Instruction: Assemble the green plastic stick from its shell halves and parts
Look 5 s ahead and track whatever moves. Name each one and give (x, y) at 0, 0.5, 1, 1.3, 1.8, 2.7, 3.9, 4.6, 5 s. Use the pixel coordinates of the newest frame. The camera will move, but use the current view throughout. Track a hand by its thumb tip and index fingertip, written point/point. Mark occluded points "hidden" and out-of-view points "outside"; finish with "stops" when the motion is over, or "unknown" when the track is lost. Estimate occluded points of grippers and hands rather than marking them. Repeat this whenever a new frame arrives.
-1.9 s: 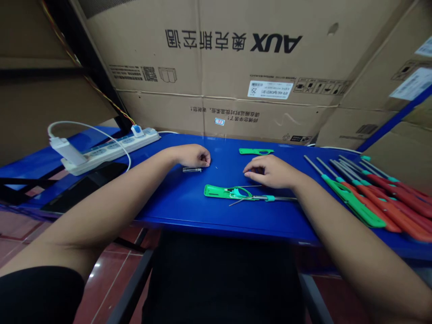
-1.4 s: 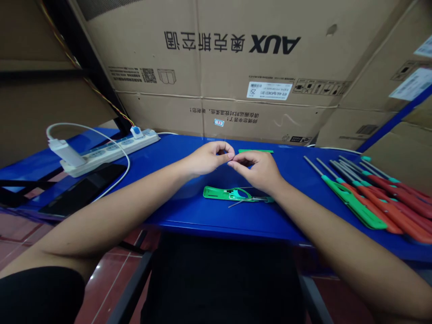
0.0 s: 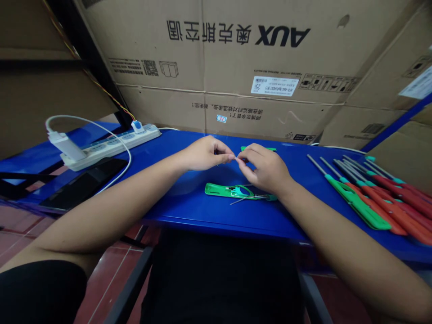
small clear gas canister: hidden (207, 168) (225, 167) (227, 166) (230, 163) (229, 161) (221, 186) stops
tiny white plastic part: (236, 157) (240, 169) (235, 169) (236, 169) (238, 166) (237, 163) (229, 187) stops
left hand: (234, 159)/(233, 161) (205, 172)/(206, 168) (226, 172)/(234, 171) (227, 171)/(234, 170) (229, 161)/(236, 163) (228, 163)/(235, 161) (217, 191)/(223, 189) stops
right hand: (240, 161)/(238, 163) (243, 170)/(244, 171) (242, 172)/(240, 173) (242, 171)/(240, 172) (244, 168)/(242, 170) (244, 164)/(243, 165) (237, 192)/(234, 192) stops

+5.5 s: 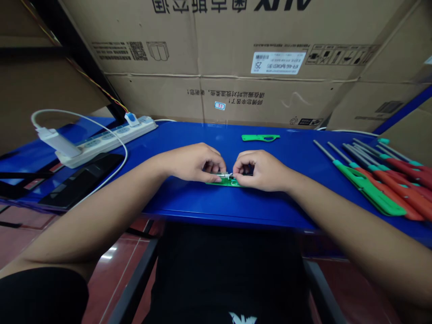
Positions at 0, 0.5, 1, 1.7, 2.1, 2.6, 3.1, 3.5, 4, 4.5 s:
left hand: (220, 182)/(225, 179) (222, 182)/(227, 180) (222, 183)/(227, 180) (223, 184)/(227, 182) (220, 183)/(226, 180) (217, 158)/(222, 157) (221, 174)/(224, 171) (225, 184)/(224, 178) stops
right hand: (237, 178)/(237, 179) (235, 178)/(236, 178) (236, 179)/(235, 178) (234, 180)/(234, 180) (237, 178)/(230, 177) (237, 177)/(234, 179) (234, 179)/(229, 180) (236, 176)/(231, 176) (240, 179)/(233, 176) (233, 180)/(244, 184)

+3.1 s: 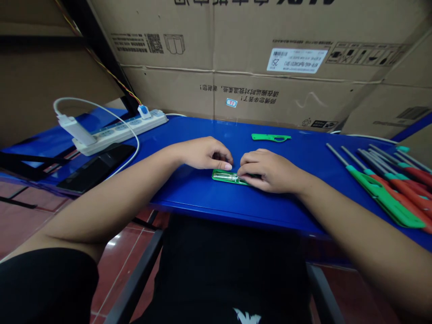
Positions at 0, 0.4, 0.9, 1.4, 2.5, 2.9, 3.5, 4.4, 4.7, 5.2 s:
green shell cover half: (271, 138) (271, 138) (271, 138) (271, 138) (271, 138) (271, 138) (271, 138) (271, 138) (271, 137) (244, 144)
left hand: (231, 170)/(233, 168) (233, 181)/(232, 175) (233, 180)/(232, 175) (233, 179)/(232, 176) (231, 176)/(232, 173) (233, 177)/(240, 181) (233, 177)/(240, 181) (222, 145)/(220, 145) (230, 138)/(228, 140) (246, 144)/(237, 148)
right hand: (243, 177)/(237, 178) (245, 174)/(240, 174) (249, 177)/(242, 174) (242, 178)/(252, 183) (264, 184)/(262, 182) (260, 184)/(255, 185) (255, 181)/(254, 181) (282, 146)/(278, 146) (277, 142)/(275, 130) (255, 145)/(242, 134)

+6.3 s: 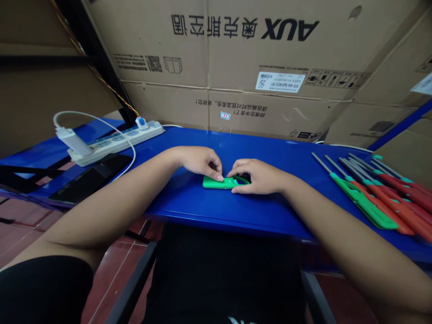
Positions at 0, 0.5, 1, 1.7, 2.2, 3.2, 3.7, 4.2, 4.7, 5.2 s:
green lighter body with metal stem: (234, 185) (234, 186) (239, 185) (233, 171) (235, 172) (212, 134) (212, 144) (194, 129) (212, 160) (208, 169)
green shell cover half: (225, 183) (227, 183) (233, 182) (231, 172) (235, 171) (209, 142) (217, 155) (197, 137) (215, 167) (208, 175)
small red-handled screwdriver: (268, 179) (268, 179) (268, 179) (268, 179) (268, 179) (265, 169) (278, 155) stops
left hand: (222, 181)/(218, 182) (222, 184)/(221, 183) (240, 193)/(233, 180) (238, 167)/(230, 168) (232, 168)/(228, 166) (211, 124)/(215, 125) (216, 123)/(222, 134) (199, 117)/(194, 114) (219, 156)/(205, 131) (209, 178)/(218, 174)
right hand: (233, 192)/(227, 181) (232, 194)/(227, 181) (266, 192)/(269, 187) (245, 171)/(246, 171) (242, 175)/(241, 178) (270, 172)/(269, 171) (225, 169)/(219, 166) (225, 170)/(214, 164) (233, 176)/(231, 179) (237, 169)/(234, 170)

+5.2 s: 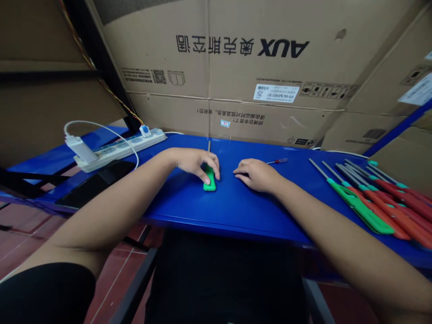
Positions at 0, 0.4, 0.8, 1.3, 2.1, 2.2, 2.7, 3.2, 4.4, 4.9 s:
green lighter body with metal stem: (209, 175) (221, 176) (221, 179) (222, 180) (222, 181) (222, 181) (224, 181) (225, 179) stops
green shell cover half: (209, 181) (226, 182) (225, 183) (226, 183) (226, 183) (226, 183) (227, 183) (228, 181) stops
small red-handled screwdriver: (275, 162) (275, 162) (275, 162) (275, 162) (275, 162) (275, 162) (275, 162) (275, 162) (243, 164) (241, 162)
left hand: (210, 183)/(219, 180) (227, 187)/(230, 183) (224, 193)/(233, 183) (225, 194)/(232, 186) (225, 193)/(232, 184) (225, 193)/(233, 184) (229, 194)/(234, 185) (231, 190)/(234, 181) stops
right hand: (237, 175)/(234, 175) (238, 178)/(238, 181) (236, 183)/(232, 184) (234, 184)/(230, 185) (240, 187)/(232, 187) (240, 187)/(232, 187) (240, 189)/(232, 189) (242, 184)/(234, 182) (253, 157)/(245, 160) (251, 155)/(242, 159)

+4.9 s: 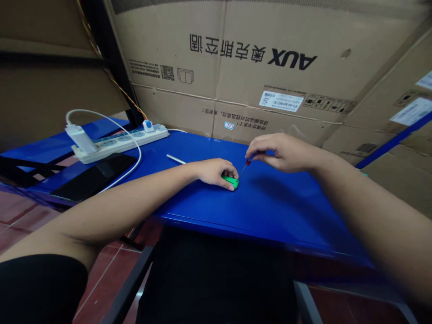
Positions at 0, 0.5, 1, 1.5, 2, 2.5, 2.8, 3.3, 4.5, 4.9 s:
left hand: (233, 191)/(236, 182) (233, 191)/(236, 182) (233, 191)/(237, 181) (233, 191)/(237, 181) (240, 188)/(245, 173) (249, 175)/(245, 184) (247, 175)/(243, 185) (247, 175)/(242, 185) (246, 172)/(244, 177) (245, 182)/(247, 179)
right hand: (256, 159)/(247, 162) (258, 159)/(248, 163) (259, 159)/(250, 164) (259, 159)/(250, 164) (229, 152)/(251, 161) (238, 152)/(251, 155) (241, 159)/(245, 157) (243, 149)/(260, 154) (241, 152)/(261, 158) (250, 157)/(250, 157)

